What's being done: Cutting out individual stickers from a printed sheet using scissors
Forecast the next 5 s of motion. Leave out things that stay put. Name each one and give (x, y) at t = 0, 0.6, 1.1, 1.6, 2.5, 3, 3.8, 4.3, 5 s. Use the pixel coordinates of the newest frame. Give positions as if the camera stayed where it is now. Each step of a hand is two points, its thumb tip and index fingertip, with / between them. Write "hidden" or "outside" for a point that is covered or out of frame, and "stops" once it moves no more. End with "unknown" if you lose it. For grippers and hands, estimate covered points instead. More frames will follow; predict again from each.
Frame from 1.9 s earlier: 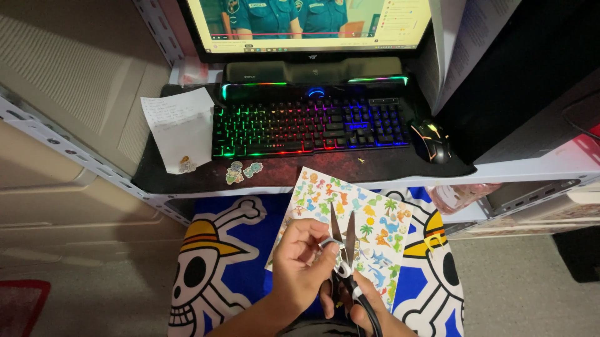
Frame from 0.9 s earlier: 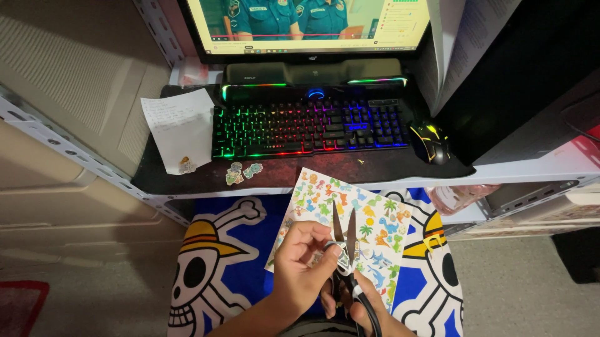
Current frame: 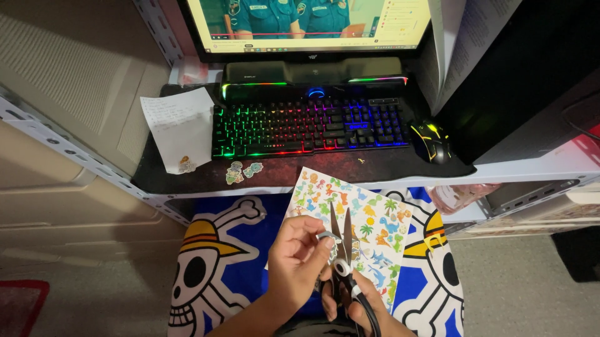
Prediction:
black and white scissors: (342, 268) (348, 255) (355, 249) (364, 241) (340, 269) stops
small sticker cutout: (329, 243) (324, 245) (331, 285) (335, 253) (336, 239) stops
left hand: (330, 245)/(321, 225) (317, 246)/(326, 234) (331, 285)/(336, 278) (325, 256)/(319, 264) (330, 245)/(323, 247) (331, 246)/(326, 247) (329, 247)/(324, 247) stops
right hand: (357, 304)/(320, 274) (337, 292)/(326, 262) (333, 290)/(333, 253) (343, 280)/(342, 240) (338, 315)/(323, 261) (348, 310)/(315, 272) (350, 306)/(315, 269) (348, 308)/(314, 273) (351, 305)/(316, 276)

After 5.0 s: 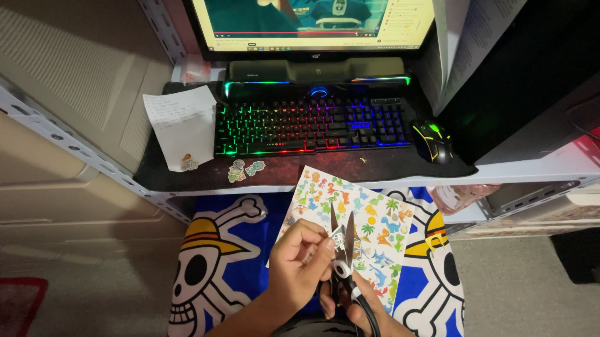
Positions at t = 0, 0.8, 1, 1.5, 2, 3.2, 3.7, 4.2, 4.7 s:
right hand: (354, 305)/(319, 275) (359, 305)/(318, 263) (359, 305)/(318, 264) (360, 301)/(322, 274) stops

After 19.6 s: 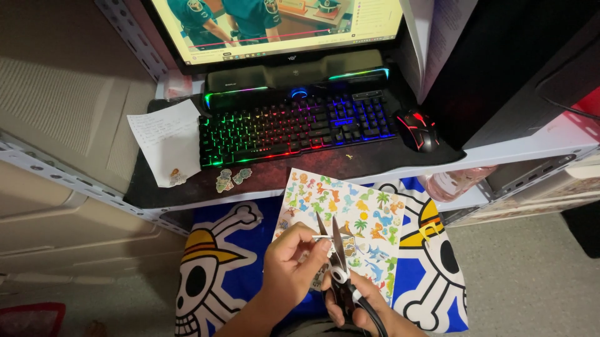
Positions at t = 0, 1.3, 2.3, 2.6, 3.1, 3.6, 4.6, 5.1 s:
small sticker cutout: (326, 242) (334, 247) (335, 252) (335, 252) (334, 250) (332, 250) (329, 245) (328, 246)
left hand: (327, 248)/(320, 250) (330, 257)/(325, 261) (333, 261)/(324, 270) (333, 261)/(325, 270) (327, 259)/(323, 266) (327, 257)/(322, 262) (333, 257)/(328, 261) (331, 257)/(326, 263)

